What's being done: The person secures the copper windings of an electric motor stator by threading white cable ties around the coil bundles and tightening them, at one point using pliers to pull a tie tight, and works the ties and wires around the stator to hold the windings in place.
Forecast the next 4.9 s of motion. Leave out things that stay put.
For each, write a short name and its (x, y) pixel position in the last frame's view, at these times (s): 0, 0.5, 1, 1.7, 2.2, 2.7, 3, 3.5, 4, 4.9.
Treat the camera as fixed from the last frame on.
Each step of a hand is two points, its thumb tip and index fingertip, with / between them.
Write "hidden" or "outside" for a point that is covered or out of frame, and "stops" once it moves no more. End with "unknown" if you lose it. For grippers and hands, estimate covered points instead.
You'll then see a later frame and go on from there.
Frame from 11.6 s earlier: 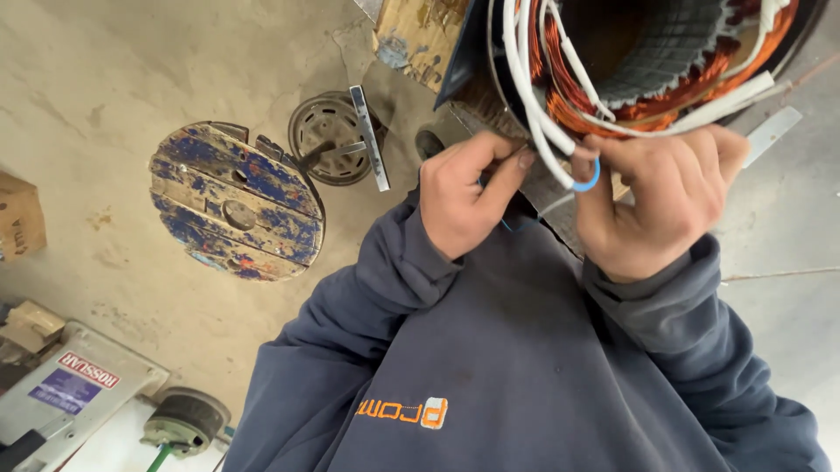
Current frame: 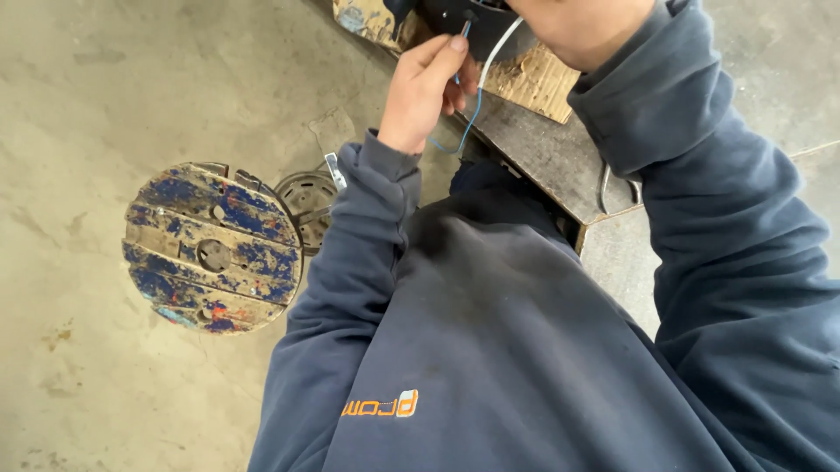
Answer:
white-sleeved pair of blue and brown lead wires: (466, 29) outside outside (461, 22) (454, 15) (464, 43) (481, 42) (476, 48) (456, 27) (449, 51)
left hand: (459, 41)/(469, 79) (443, 53)/(454, 89) (458, 13)/(475, 48) (454, 26)/(474, 6) (439, 43)/(461, 12) (444, 13)/outside (491, 76)/(453, 79) (469, 106)/(453, 119) (458, 98)/(448, 102) (450, 115)/(437, 129)

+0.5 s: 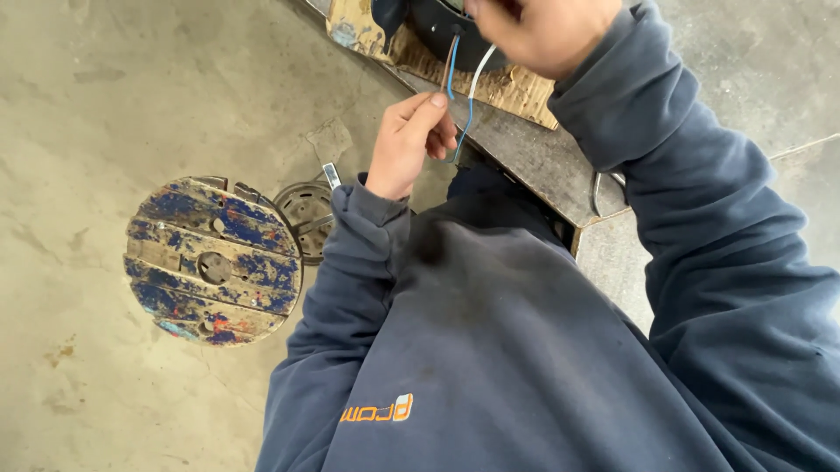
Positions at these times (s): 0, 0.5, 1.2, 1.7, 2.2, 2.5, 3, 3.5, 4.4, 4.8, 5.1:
white-sleeved pair of blue and brown lead wires: (454, 46) (461, 46) (454, 68) (447, 62) (457, 88) (472, 88) (468, 94) (449, 76) (443, 95) (517, 54) (517, 54)
white-sleeved single blue lead wire: (471, 96) (471, 96) (471, 96) (471, 96) (471, 96) (471, 96) (471, 96) (471, 96) (471, 96) (471, 96) (573, 114)
left hand: (438, 95)/(449, 127) (451, 60)/(468, 90) (448, 71)/(466, 53) (435, 87)/(454, 59) (438, 64)/(438, 51) (482, 118)/(447, 120) (462, 143)/(448, 155) (452, 136)/(443, 140) (445, 151)/(433, 164) (455, 167)/(449, 157) (535, 170)/(536, 151)

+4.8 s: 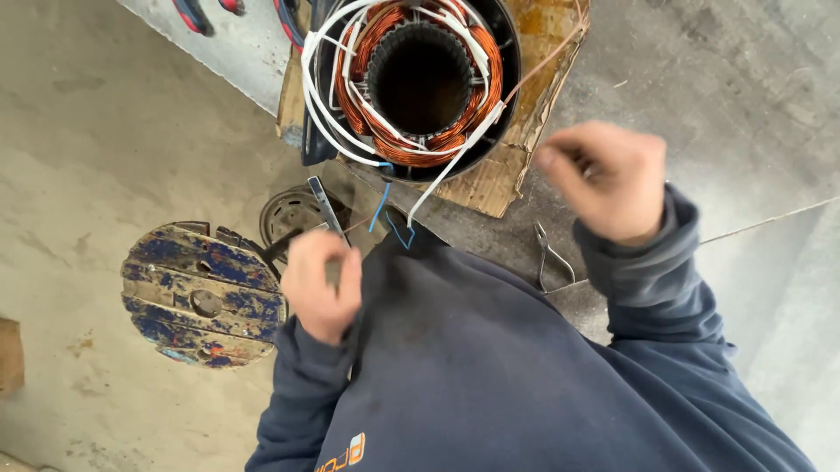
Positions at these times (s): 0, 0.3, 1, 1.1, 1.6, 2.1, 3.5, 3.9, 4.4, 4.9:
white-sleeved pair of blue and brown lead wires: (379, 164) (379, 164) (379, 164) (379, 164) (379, 164) (379, 164) (295, 184) (265, 217) (267, 194) (244, 140)
white-sleeved single blue lead wire: (409, 223) (419, 221) (410, 230) (410, 227) (398, 259) (412, 263) (394, 261) (373, 256) (378, 208) (373, 244)
left hand: (355, 245)/(349, 235) (424, 252)/(419, 239) (412, 267)/(410, 253) (407, 273)/(409, 255) (355, 321)/(360, 297) (332, 313)/(330, 297) (259, 156)/(248, 148) (275, 160)/(260, 155) (274, 133)/(257, 136) (220, 157)/(232, 143)
right hand: (541, 148)/(545, 147) (475, 212)/(465, 194) (433, 264)/(398, 250) (432, 267)/(403, 258) (427, 249)/(405, 237) (419, 255)/(398, 249) (316, 286)/(315, 259) (360, 224)/(356, 209) (351, 186)/(344, 166) (355, 198)/(347, 181)

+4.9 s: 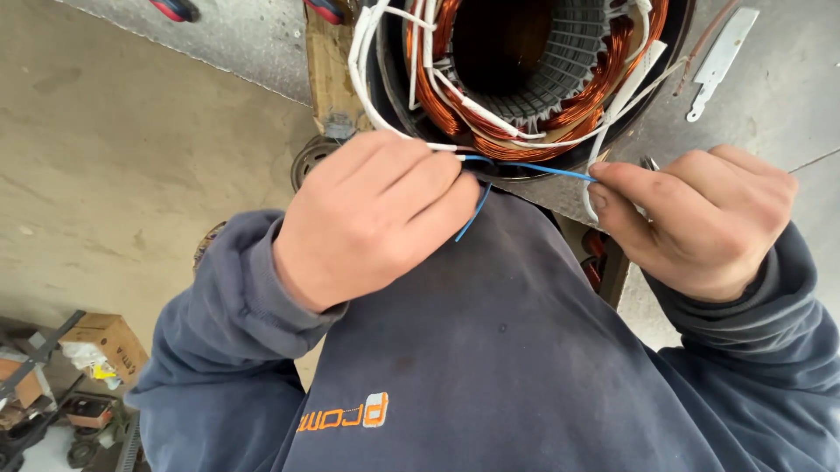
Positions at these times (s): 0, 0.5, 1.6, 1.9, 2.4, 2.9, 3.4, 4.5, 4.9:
white-sleeved pair of blue and brown lead wires: (462, 155) (433, 139) (449, 145) (438, 125) (397, 128) (407, 113) (421, 124) (353, 133) (373, 139)
white-sleeved single blue lead wire: (591, 210) (587, 203) (558, 220) (511, 238) (458, 236) (449, 259) (434, 283) (357, 264) (357, 264)
left hand: (446, 197)/(463, 177) (449, 217)/(464, 155) (444, 208)/(437, 187) (452, 172)/(453, 181) (401, 139)/(384, 133) (390, 151)/(392, 159) (402, 164)/(391, 164) (367, 159)/(346, 159) (372, 169)/(355, 163)
right hand: (605, 186)/(603, 171) (594, 181)/(591, 164) (522, 150)/(494, 151) (461, 144)/(441, 133) (429, 114)/(396, 97) (475, 138)/(463, 124) (442, 154)/(436, 149) (346, 123)/(333, 92) (356, 124)/(354, 78)

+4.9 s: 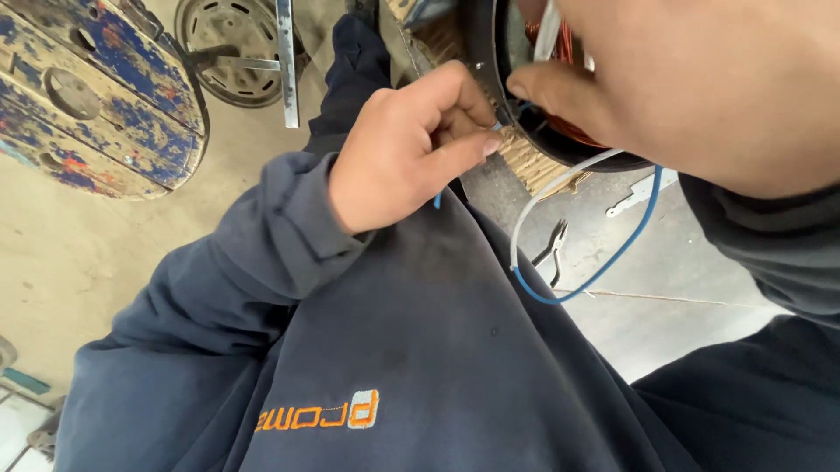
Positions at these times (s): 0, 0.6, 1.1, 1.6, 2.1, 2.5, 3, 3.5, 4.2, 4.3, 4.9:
white-sleeved pair of blue and brown lead wires: (517, 108) (503, 126) (509, 120) (517, 120) (518, 118) (569, 96) (559, 102) (654, 157) (616, 140) (610, 139) (601, 132)
white-sleeved single blue lead wire: (514, 267) (514, 267) (514, 267) (514, 267) (514, 267) (540, 205) (620, 224) (676, 237) (705, 216) (705, 209) hidden
left hand: (489, 136)/(474, 119) (480, 159)/(489, 161) (485, 146)/(493, 149) (496, 150)/(494, 153) (495, 145)/(510, 141) (496, 174)/(534, 110) (519, 183)/(544, 136) (584, 202)/(645, 207) (596, 162)/(634, 146) (594, 164)/(629, 145) (589, 160)/(617, 139)
right hand: (531, 85)/(568, 35) (583, 85)/(625, 91) (555, 96)/(611, 88) (590, 94)/(616, 101) (591, 147)/(612, 52) (624, 374)/(618, 293) (716, 358)/(718, 311) (651, 246)/(675, 256) (654, 242)/(667, 207) (654, 239)/(666, 199) (673, 212)/(673, 184)

